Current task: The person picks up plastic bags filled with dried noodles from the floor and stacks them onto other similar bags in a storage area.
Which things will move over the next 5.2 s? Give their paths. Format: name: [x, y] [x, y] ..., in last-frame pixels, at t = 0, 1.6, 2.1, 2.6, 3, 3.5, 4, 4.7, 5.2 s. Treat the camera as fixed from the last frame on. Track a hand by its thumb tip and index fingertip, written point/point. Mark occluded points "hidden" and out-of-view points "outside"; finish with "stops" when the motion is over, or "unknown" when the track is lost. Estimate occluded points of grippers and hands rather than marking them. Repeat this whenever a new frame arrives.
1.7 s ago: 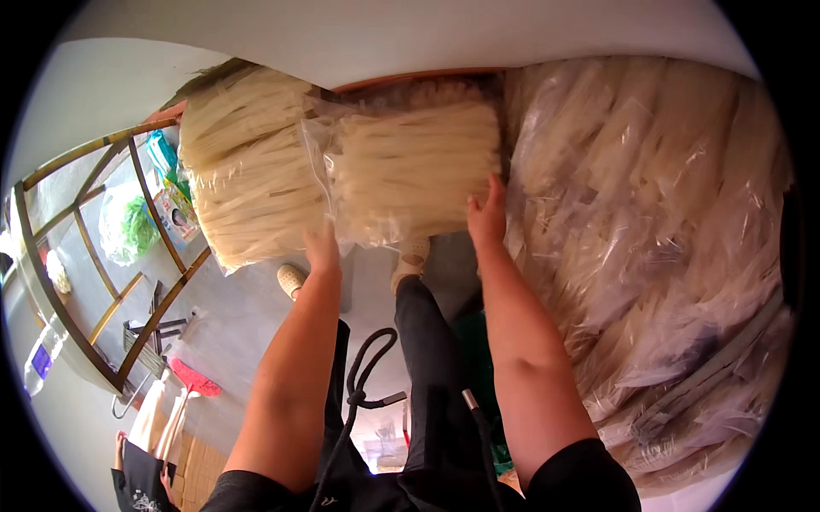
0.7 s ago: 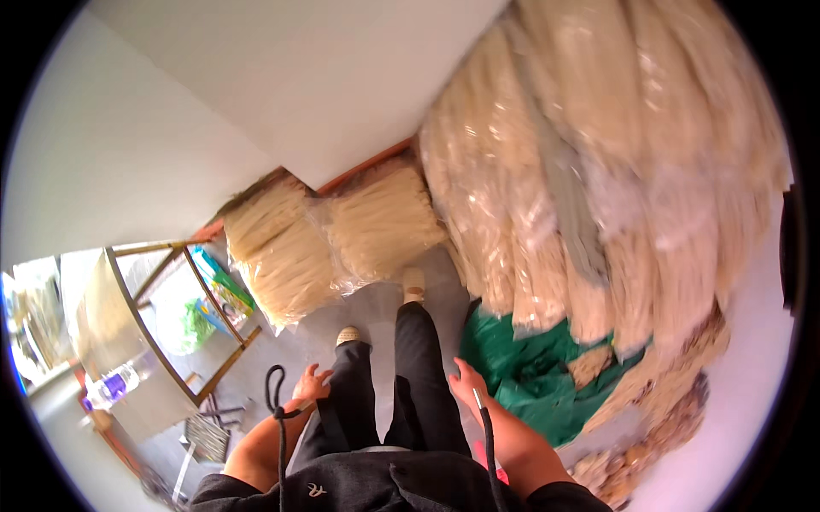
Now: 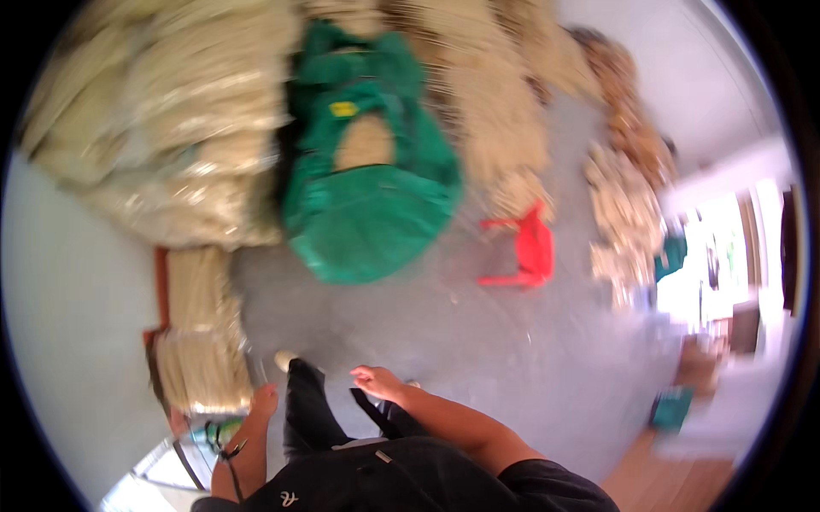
clear bag of dried noodles: hidden [610, 274] [610, 274] [610, 274] [610, 274] [611, 274] [622, 274] [620, 278] [637, 286]
left hand: [278, 390]/[280, 383] [586, 293]/[582, 294] [661, 292]/[657, 292] [656, 286]/[653, 288] [637, 289]/[635, 291] [635, 289]/[633, 291] [631, 286]/[632, 286] [631, 289]/[632, 289] [640, 290]/[642, 291]
right hand: [361, 380]/[359, 372] [609, 378]/[606, 377] [647, 343]/[643, 343] [655, 301]/[652, 301] [635, 289]/[633, 290] [617, 288]/[615, 289] [639, 294]/[638, 295] [636, 304]/[636, 306] [658, 313]/[657, 316]

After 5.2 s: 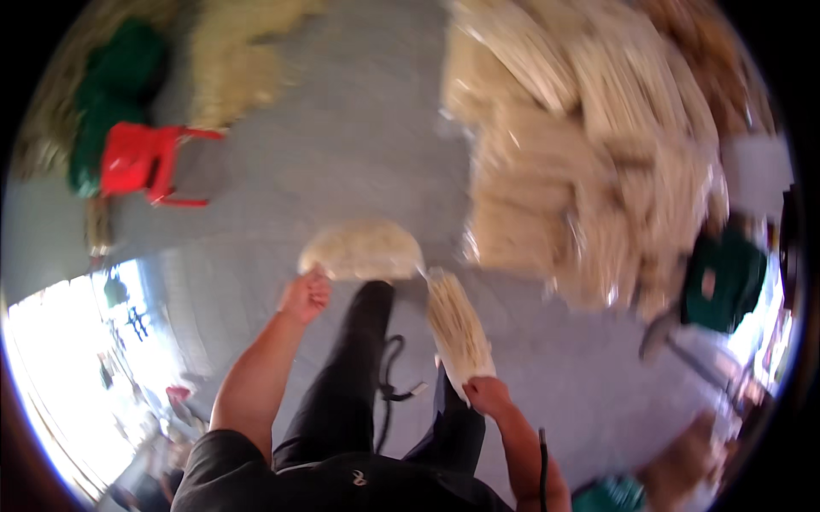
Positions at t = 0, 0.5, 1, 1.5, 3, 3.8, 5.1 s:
clear bag of dried noodles: [363, 251] [216, 403] [165, 424] [119, 385] [58, 263] [53, 227] [62, 211]
clear bag of dried noodles: [459, 330] [318, 323] [119, 331] [82, 307] [59, 224] [76, 196] [88, 180]
left hand: [315, 265]/[317, 274] [257, 416]/[265, 427] [209, 437]/[210, 440] [162, 411]/[158, 409] [72, 276]/[71, 274] [61, 243]/[61, 241] [66, 223]/[69, 217]
right hand: [466, 386]/[471, 391] [332, 392]/[347, 408] [92, 324]/[93, 330] [62, 302]/[62, 305] [49, 216]/[49, 216] [66, 183]/[67, 184] [74, 195]/[76, 194]

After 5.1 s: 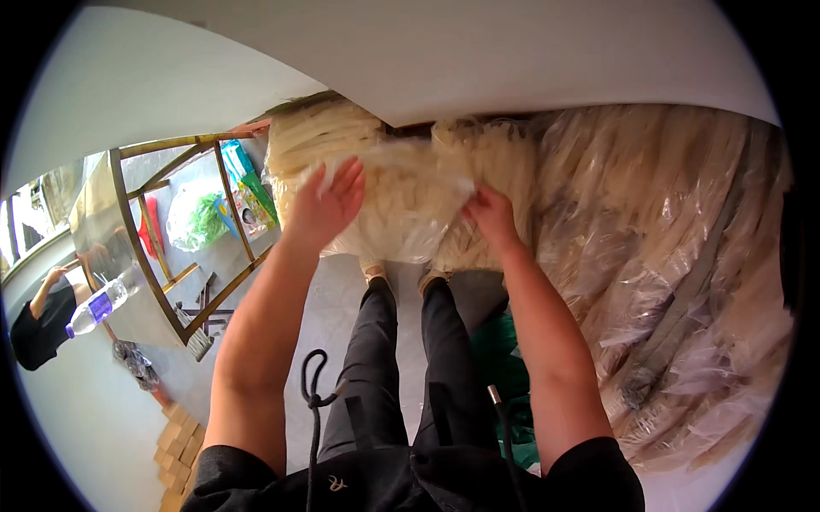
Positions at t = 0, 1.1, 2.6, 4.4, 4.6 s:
clear bag of dried noodles: [395, 205] [382, 192] [384, 247] hidden hidden
left hand: [322, 165]/[353, 161] [378, 232]/[348, 220] [283, 368]/[286, 355] [419, 472]/[418, 470] [397, 502]/[399, 497]
right hand: [463, 199]/[462, 186] [431, 213]/[442, 195] [405, 422]/[411, 409] [311, 488]/[311, 486] [299, 492]/[298, 488]

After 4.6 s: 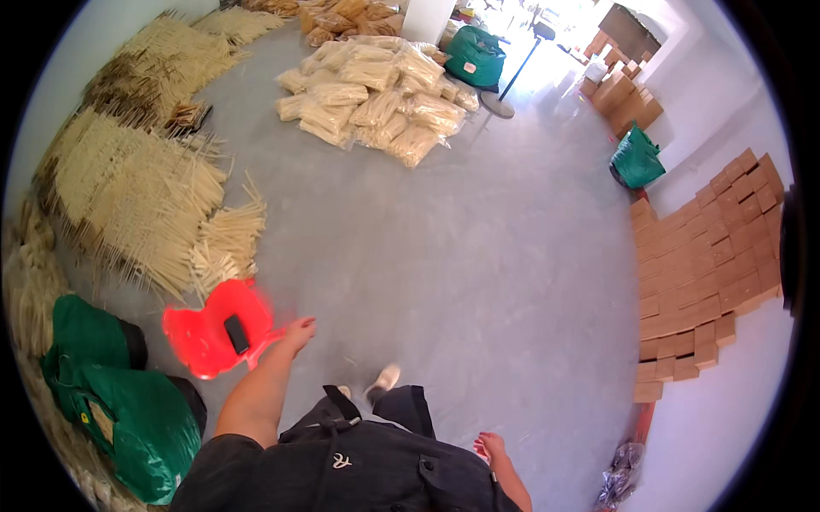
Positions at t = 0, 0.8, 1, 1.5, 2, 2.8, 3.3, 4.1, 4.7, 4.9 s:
clear bag of dried noodles: [338, 93] [338, 93] [338, 93] [338, 93] [338, 93] [323, 83] [317, 78] [293, 79] [271, 81] [265, 94]
clear bag of dried noodles: [373, 54] [373, 54] [373, 54] [373, 54] [373, 54] [373, 54] [373, 54] [323, 68] [286, 85] [283, 96]
clear bag of dried noodles: [369, 73] [369, 73] [369, 73] [369, 73] [369, 73] [369, 73] [369, 73] [369, 73] [369, 73] [352, 80]
left hand: [316, 326]/[315, 320] [231, 282]/[235, 287] [277, 174]/[275, 178] [289, 97]/[288, 101] [296, 90]/[296, 94] [310, 78]/[310, 81] [319, 66]/[326, 68] [323, 44]/[328, 47] [289, 82]/[293, 82] [289, 91]/[290, 93]
right hand: [477, 437]/[477, 435] [390, 149]/[386, 154] [385, 120]/[383, 125] [345, 65]/[343, 70] [324, 66]/[323, 71] [315, 81]/[315, 83] [322, 64]/[324, 65] [323, 38]/[323, 40] [306, 62]/[307, 67] [326, 59]/[326, 58]

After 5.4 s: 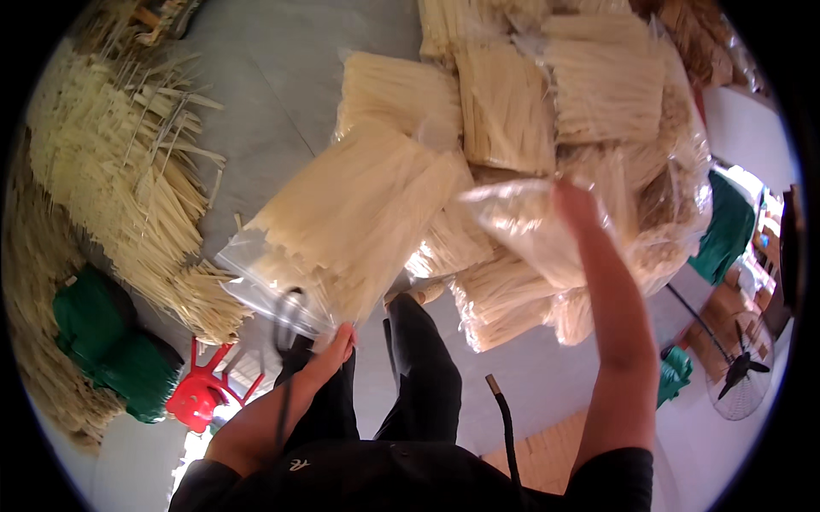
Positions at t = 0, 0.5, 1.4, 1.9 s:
clear bag of dried noodles: [263, 294] [268, 378] [357, 488] [373, 504]
clear bag of dried noodles: [340, 224] [335, 291] [327, 444] [343, 463]
clear bag of dried noodles: [532, 230] [540, 280] [308, 503] [271, 501]
left hand: [350, 324]/[353, 343] [346, 400]/[352, 412] [360, 503]/[370, 496] [347, 506]/[353, 504]
right hand: [557, 189]/[561, 190] [571, 369]/[570, 368] [299, 508]/[295, 502] [260, 508]/[260, 505]

